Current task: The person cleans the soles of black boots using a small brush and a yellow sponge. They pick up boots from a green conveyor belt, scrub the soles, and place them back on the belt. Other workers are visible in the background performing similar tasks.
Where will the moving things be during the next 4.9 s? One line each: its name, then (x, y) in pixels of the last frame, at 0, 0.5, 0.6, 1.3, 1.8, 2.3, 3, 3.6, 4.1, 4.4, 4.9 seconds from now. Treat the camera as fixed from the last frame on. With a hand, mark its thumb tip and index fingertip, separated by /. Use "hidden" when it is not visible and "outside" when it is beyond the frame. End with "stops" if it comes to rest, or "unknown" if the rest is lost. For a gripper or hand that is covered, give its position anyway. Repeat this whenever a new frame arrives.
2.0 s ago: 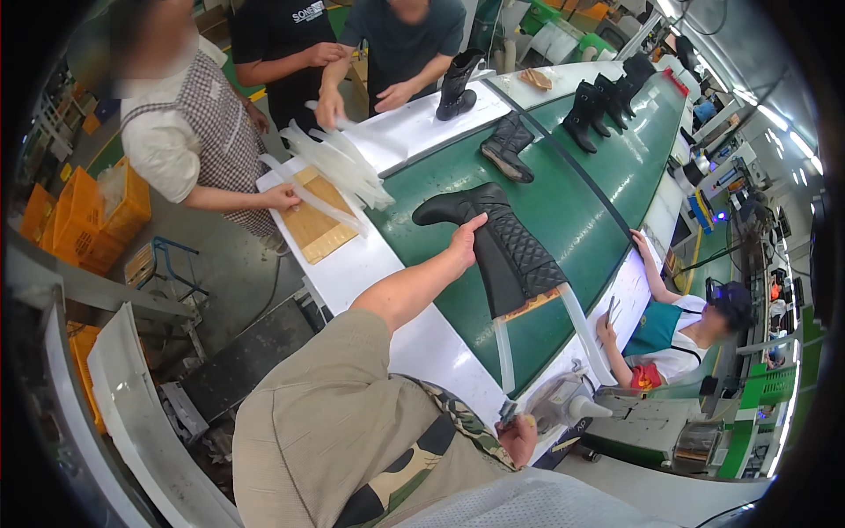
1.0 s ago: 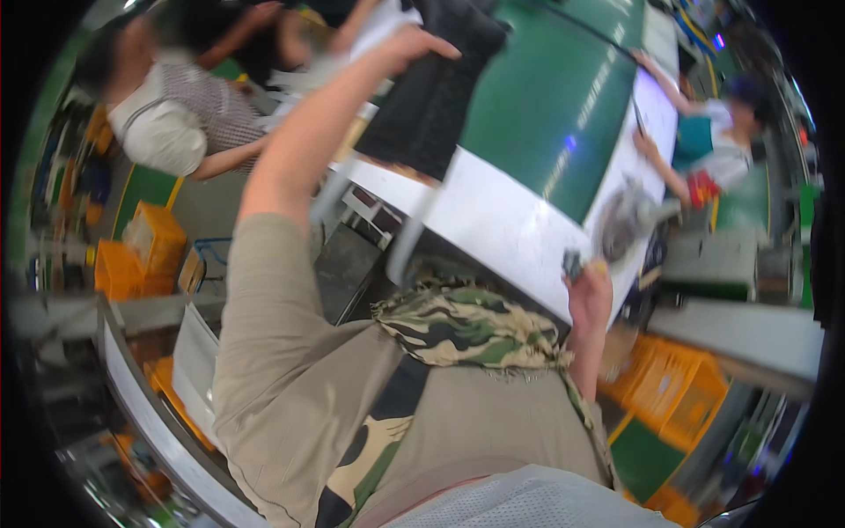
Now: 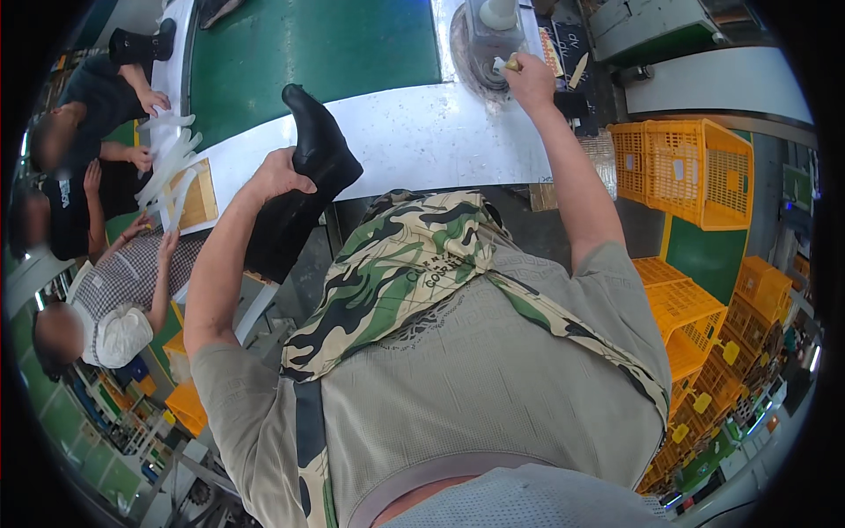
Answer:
tall black quilted boot: (304, 185) (309, 198) (309, 198) (276, 163) (227, 260) (241, 298) (255, 293) (264, 286) (269, 277) (281, 287) (286, 293)
small yellow-handled brush: (507, 65) (496, 67) (496, 64) (524, 82) (293, 92) (196, 201) (193, 273) (204, 321) (180, 297) (185, 292) (184, 291)
left hand: (309, 188)/(308, 166) (315, 192)/(316, 169) (315, 189)/(315, 166) (286, 175)/(273, 148) (196, 272)/(209, 235) (213, 311)/(209, 279) (238, 289)/(228, 273) (268, 281)/(245, 280) (293, 298)/(268, 281) (301, 310)/(278, 282) (304, 325)/(282, 280)
right hand: (504, 70)/(512, 65) (496, 70)/(501, 67) (497, 70)/(502, 65) (521, 77)/(529, 79) (296, 89)/(302, 84) (192, 209)/(193, 191) (192, 279)/(191, 264) (206, 326)/(200, 311) (187, 299)/(178, 287) (190, 293)/(181, 280) (191, 292)/(182, 278)

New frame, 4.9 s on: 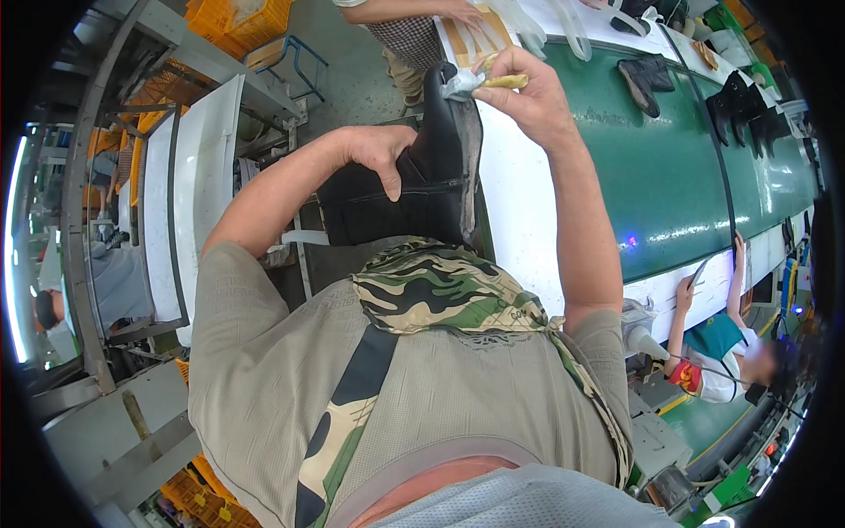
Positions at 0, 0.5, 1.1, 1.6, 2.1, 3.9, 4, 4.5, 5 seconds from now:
tall black quilted boot: (422, 178) (422, 184) (417, 189) (428, 183) (430, 180) (421, 200) (420, 203) (421, 216) (422, 217)
small yellow-handled brush: (478, 83) (476, 91) (476, 156) (474, 96) (478, 85) (483, 192) (480, 203) (482, 201) (483, 189)
left hand: (390, 202)/(433, 171) (389, 206)/(450, 169) (385, 202)/(443, 173) (392, 201)/(451, 173) (393, 200)/(452, 173) (412, 193)/(452, 184) (414, 196)/(455, 187) (437, 193)/(456, 196) (437, 196)/(458, 196)
right hand: (476, 94)/(496, 86) (476, 104)/(492, 96) (473, 165)/(487, 156) (473, 104)/(485, 98) (477, 96)/(484, 90) (482, 204)/(496, 196) (479, 214)/(496, 205) (480, 215)/(497, 204) (480, 199)/(493, 190)

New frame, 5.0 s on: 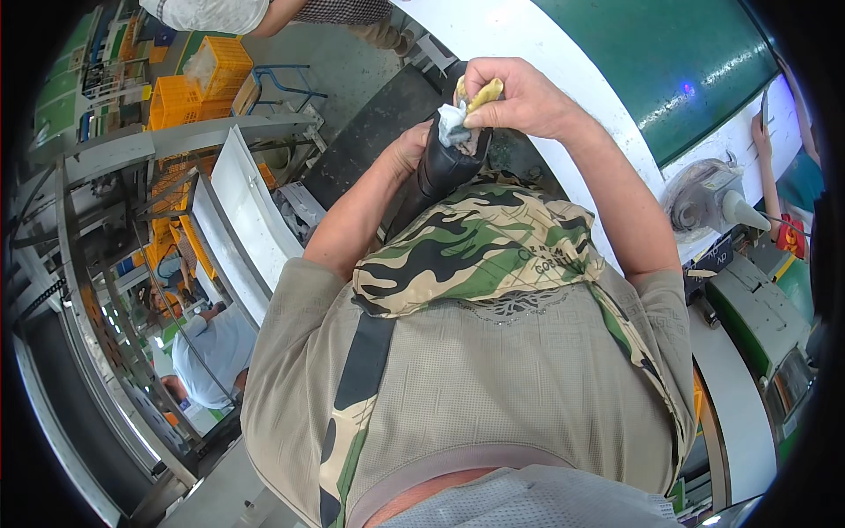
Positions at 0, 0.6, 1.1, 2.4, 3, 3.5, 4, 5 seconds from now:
tall black quilted boot: (442, 164) (438, 149) (440, 139) (274, 165) (203, 258) (235, 296) (254, 289) (249, 279)
small yellow-handled brush: (466, 111) (485, 131) (504, 90) (561, 41) (527, 33) (512, 42) (474, 43) (583, 110)
left hand: (443, 136)/(470, 123) (434, 139)/(463, 119) (435, 140)/(458, 117) (237, 161)/(237, 149) (198, 290)/(203, 286) (241, 322)/(247, 310) (273, 293)/(277, 296) (284, 128)/(283, 122)
right hand: (469, 124)/(479, 106) (488, 143)/(500, 125) (505, 99)/(518, 90) (561, 40)/(569, 35) (529, 32)/(539, 25) (511, 38)/(520, 31) (476, 37)/(483, 31) (584, 105)/(591, 108)

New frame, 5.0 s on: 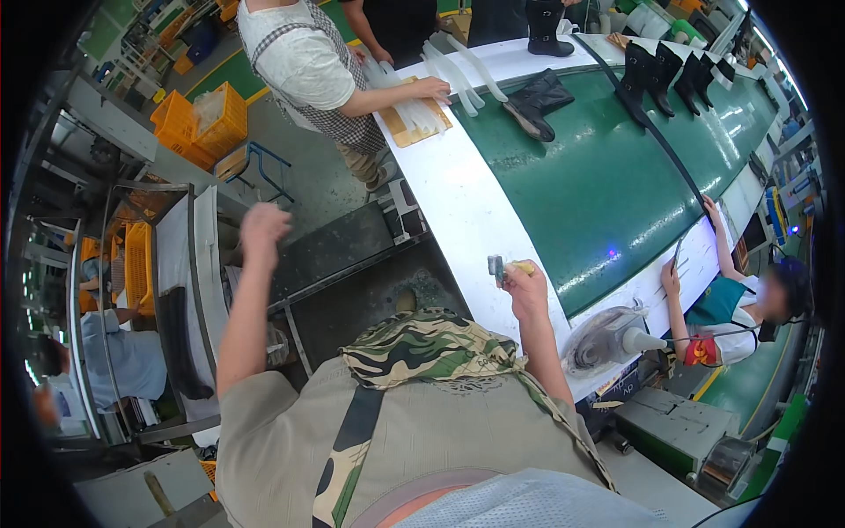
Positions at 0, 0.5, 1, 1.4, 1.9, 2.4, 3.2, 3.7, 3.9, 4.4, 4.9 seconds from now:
small yellow-handled brush: (507, 269) (536, 303) (541, 287) (543, 303) (546, 307) (549, 301) (555, 285) (554, 296) (557, 301) (553, 298) (548, 294)
left hand: (273, 218)/(273, 212) (440, 303)/(444, 290) (451, 263)/(454, 254) (460, 257)/(459, 256) (521, 150)/(512, 146) (534, 115)/(527, 103) (481, 243)/(481, 243) (484, 233)/(481, 235) stops
right hand: (509, 265)/(514, 268) (541, 301)/(543, 303) (547, 289)/(549, 293) (549, 305)/(548, 311) (551, 310)/(549, 314) (555, 302)/(553, 308) (561, 285)/(559, 289) (558, 299)/(559, 301) (562, 303)/(562, 306) (559, 301)/(559, 304) (555, 296)/(554, 299)

